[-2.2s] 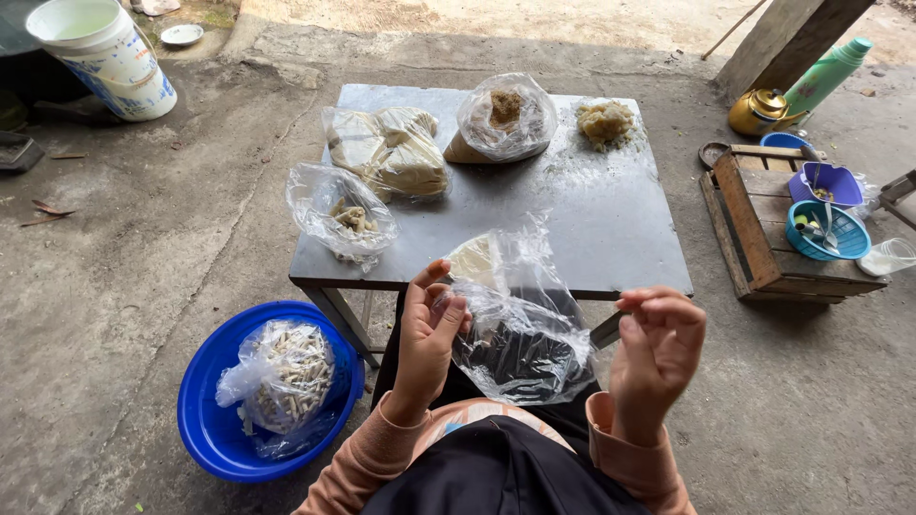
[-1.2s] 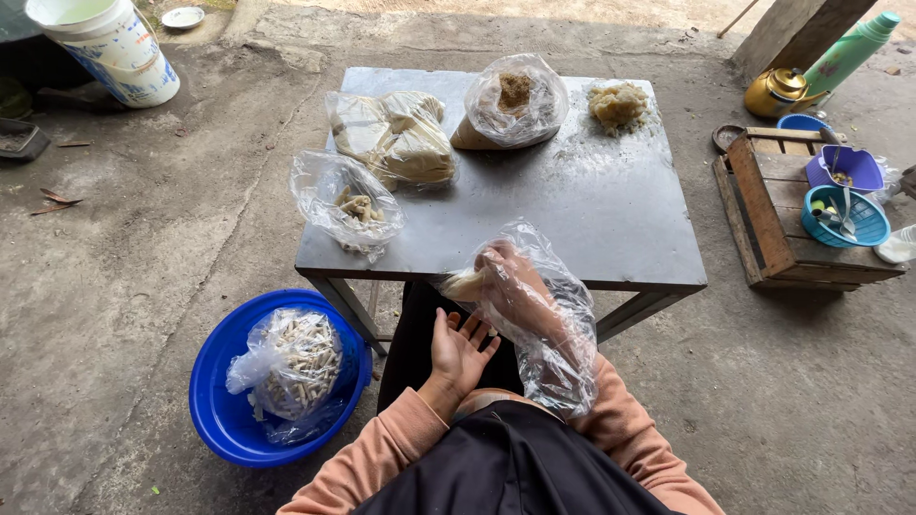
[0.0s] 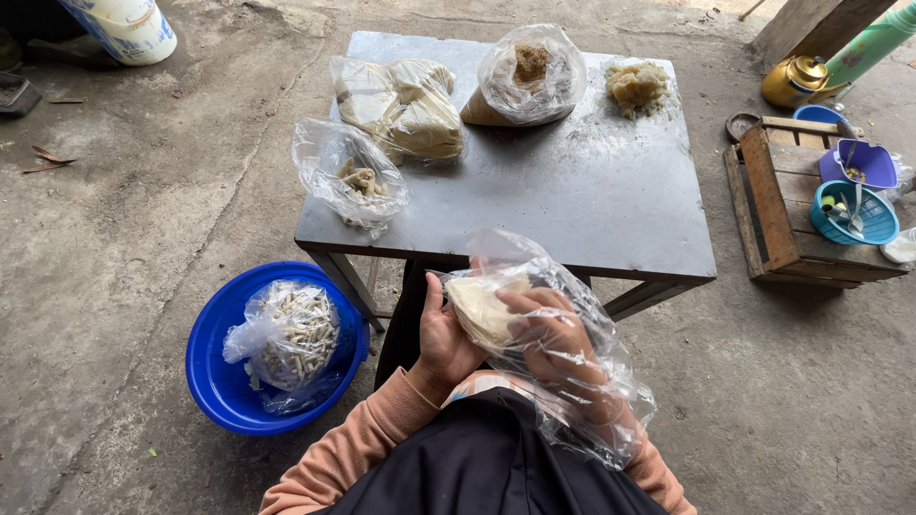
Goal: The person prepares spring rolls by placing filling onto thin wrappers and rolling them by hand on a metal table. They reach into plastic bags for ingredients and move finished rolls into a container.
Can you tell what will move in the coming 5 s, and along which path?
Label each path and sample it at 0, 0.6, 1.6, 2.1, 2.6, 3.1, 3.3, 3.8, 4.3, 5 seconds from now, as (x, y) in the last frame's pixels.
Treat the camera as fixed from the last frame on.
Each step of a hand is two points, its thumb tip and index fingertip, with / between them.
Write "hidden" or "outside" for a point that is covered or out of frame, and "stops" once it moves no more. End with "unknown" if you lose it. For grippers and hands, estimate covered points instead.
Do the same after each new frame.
clear plastic bag of wrappers: (530, 326) (539, 322) (550, 326) (541, 321) (528, 288) (533, 262) (524, 271) (439, 60) (413, 42) (402, 67)
stack of triangular wrappers: hidden hidden hidden (503, 306) (521, 283) (532, 287) (535, 274) (569, 345) (579, 325) (565, 327)
left hand: (423, 273)/(492, 259) (445, 285)/(495, 265) (478, 330)/(493, 266) (475, 319)/(496, 269) (472, 256)/(473, 229) (497, 227)/(470, 145) (479, 338)/(519, 273) (407, 60)/(387, 16) (365, 59)/outside (406, 142)/(405, 69)
right hand: (503, 334)/(501, 311) (507, 327)/(508, 304) (494, 348)/(494, 318) (522, 304)/(514, 304) (533, 306)/(542, 282) (553, 303)/(536, 268) (566, 285)/(542, 262) (597, 339)/(573, 308) (606, 328)/(589, 300) (588, 327)/(575, 304)

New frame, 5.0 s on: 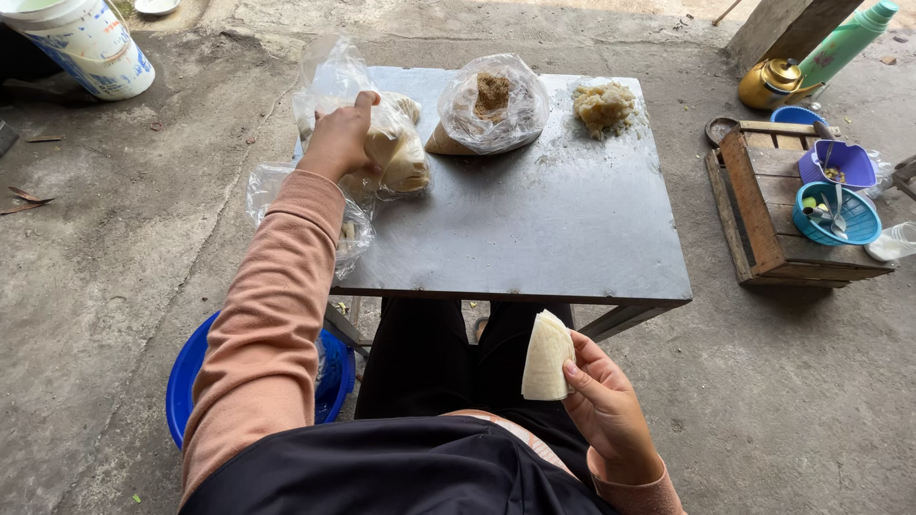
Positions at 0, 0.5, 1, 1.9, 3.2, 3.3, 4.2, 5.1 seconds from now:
clear plastic bag of wrappers: (358, 112) (378, 124) (373, 132) stops
stack of triangular wrappers: (547, 359) (540, 360) (574, 302) (509, 262) (524, 195) stops
thin triangular wrapper: hidden hidden hidden hidden (576, 101) (601, 117) (544, 163) (553, 145)
left hand: (380, 173)/(375, 101) (384, 118)/(328, 75) (486, 298)/(493, 278) (514, 265)/(502, 242) (515, 195)/(516, 172) (514, 194)/(517, 170) (507, 189)/(514, 171) (506, 188)/(512, 170)
right hand: (570, 360)/(556, 334) (563, 359)/(546, 334) (573, 315)/(583, 295) (530, 263)/(520, 259) (607, 98)/(602, 97) (633, 101)/(639, 90) (556, 212)/(548, 202) (556, 188)/(549, 185)

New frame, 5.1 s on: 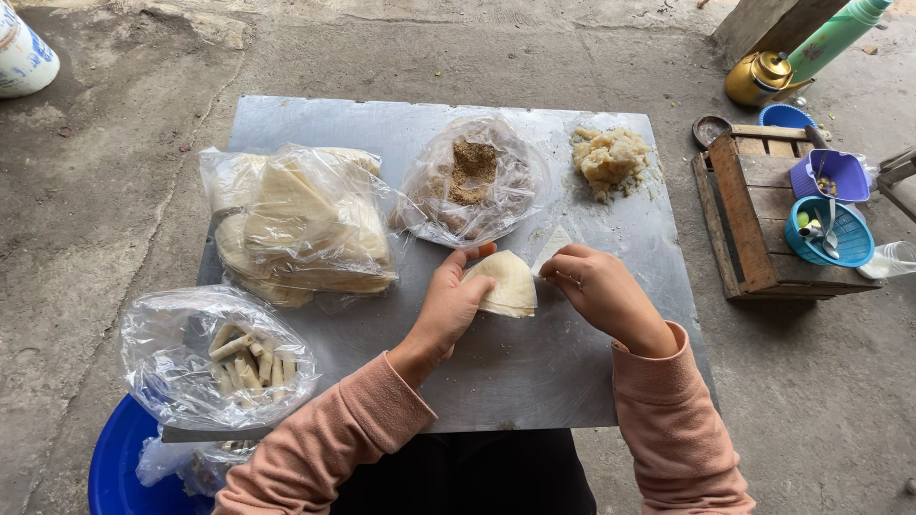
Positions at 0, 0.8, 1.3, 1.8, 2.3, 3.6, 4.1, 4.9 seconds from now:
stack of triangular wrappers: (504, 283) (507, 280) (512, 265) (509, 262) (508, 261) (504, 264) (510, 259) (512, 260)
thin triangular wrapper: (554, 256) (557, 276) stops
left hand: (490, 280)/(495, 248) (495, 276)/(496, 245) (512, 294)/(504, 241) (515, 279)/(504, 241) (518, 281)/(502, 240) (516, 283)/(501, 236) (510, 290)/(505, 238) (511, 280)/(502, 235)
right hand: (551, 278)/(542, 272) (549, 269)/(546, 250) (518, 303)/(518, 284) (525, 289)/(519, 277) (519, 288)/(522, 281) (527, 275)/(522, 272) (515, 292)/(517, 273) (529, 286)/(528, 277)

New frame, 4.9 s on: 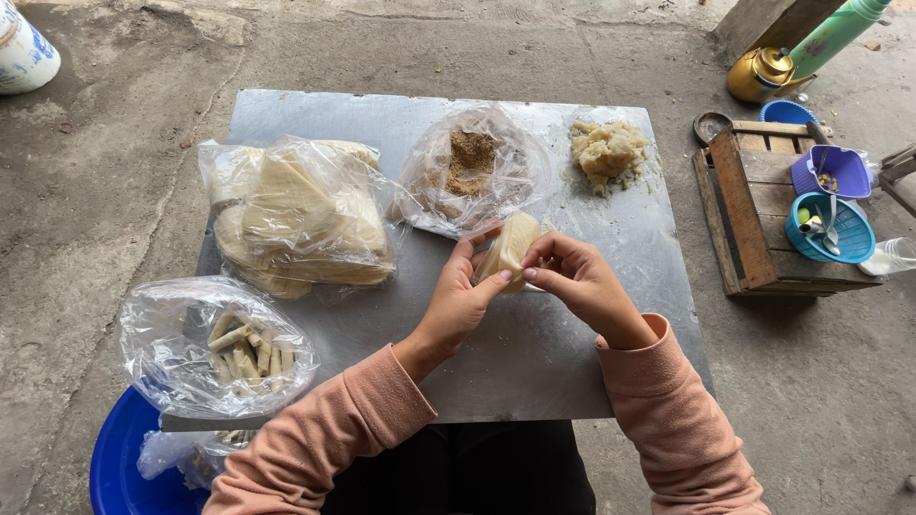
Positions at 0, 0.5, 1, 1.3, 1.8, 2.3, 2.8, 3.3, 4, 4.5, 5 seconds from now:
thin triangular wrapper: hidden (543, 246) (565, 238) (552, 249) stops
left hand: (509, 271)/(500, 227) (506, 269)/(501, 230) (494, 272)/(492, 237) (494, 276)/(490, 238) (496, 275)/(493, 236) (497, 275)/(494, 236) (507, 288)/(503, 235) (520, 278)/(504, 231) stops
right hand: (526, 277)/(526, 268) (563, 240)/(560, 235) (586, 219)/(590, 201) (568, 258)/(558, 249) (556, 269)/(549, 263) (556, 274)/(548, 265) (520, 304)/(533, 268) (526, 293)/(530, 281) (526, 292)/(527, 283) (522, 290)/(522, 278) (527, 285)/(526, 275)

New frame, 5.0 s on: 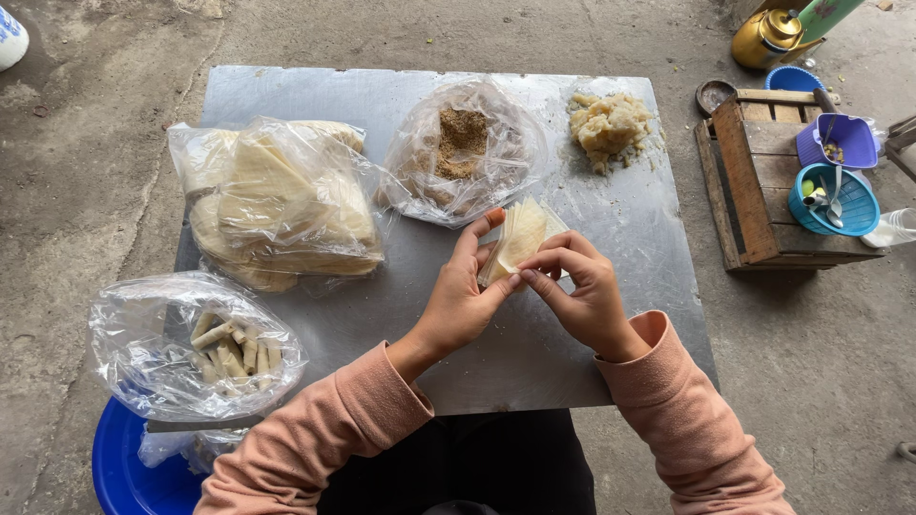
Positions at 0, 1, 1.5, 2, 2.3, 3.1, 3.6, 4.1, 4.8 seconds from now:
stack of triangular wrappers: (517, 240) (513, 254) (497, 249) (497, 247) (499, 249) (505, 248) (510, 274) (501, 256) (500, 257)
thin triangular wrapper: hidden (531, 238) (550, 245) (548, 241) (550, 242) (555, 249) (555, 249) hidden hidden
thin triangular wrapper: hidden hidden hidden hidden hidden hidden (537, 269) (564, 243) (555, 260)
left hand: (520, 275)/(499, 213) (508, 269)/(498, 214) (484, 259)/(482, 219) (485, 259)/(484, 217) (485, 260)/(484, 219) (501, 262)/(488, 218) (527, 280)/(505, 226) (495, 253)/(482, 221) (495, 256)/(482, 223)
right hand: (524, 276)/(523, 266) (541, 264)/(545, 253) (573, 241)/(570, 237) (554, 266)/(549, 264) (554, 271)/(549, 267) (536, 291)/(551, 252) (532, 294)/(538, 275) (576, 256)/(571, 248) (565, 291)/(554, 280)

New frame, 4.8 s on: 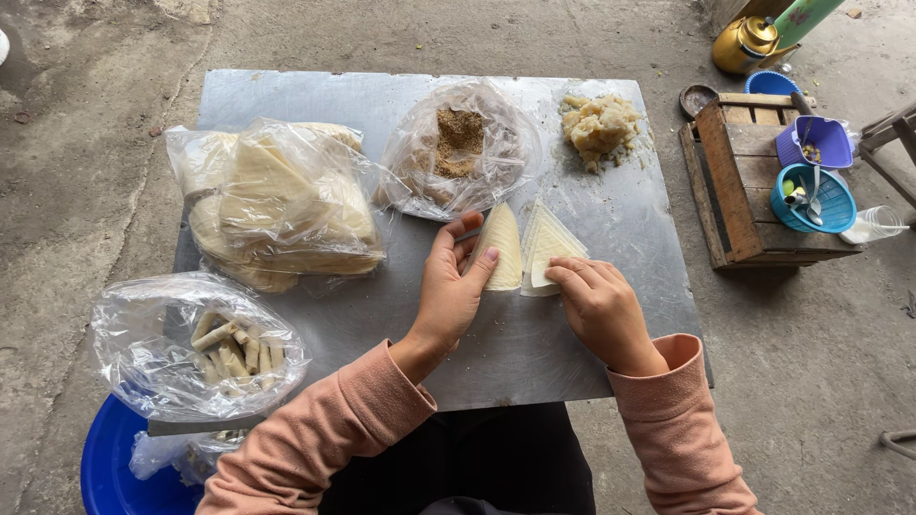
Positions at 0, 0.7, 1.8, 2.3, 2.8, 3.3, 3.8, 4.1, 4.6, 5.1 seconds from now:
stack of triangular wrappers: (498, 250) (527, 260) (518, 270) (508, 252) (504, 252) (508, 256) (514, 254) (511, 257) (511, 271) (506, 265)
thin triangular wrapper: hidden hidden (547, 271) (580, 239) (569, 260) (568, 259) (559, 239) stops
thin triangular wrapper: hidden hidden hidden hidden hidden hidden hidden (525, 261) (553, 267) (573, 264)
left hand: (494, 249)/(479, 218) (512, 274)/(506, 215) (524, 270)/(510, 215) (503, 255)/(491, 210) (500, 254)/(485, 211) (504, 258)/(490, 215) (517, 279)/(505, 219) (520, 277)/(503, 218) (518, 272)/(500, 219) (508, 262)/(488, 211)
right hand: (562, 282)/(551, 271) (537, 290)/(539, 272) (539, 285)/(540, 271) (607, 253)/(593, 239) (582, 293)/(562, 280) (557, 307)/(553, 291) (521, 283)/(536, 261) (517, 295)/(532, 268) (565, 275)/(555, 258) (594, 264)/(583, 248)

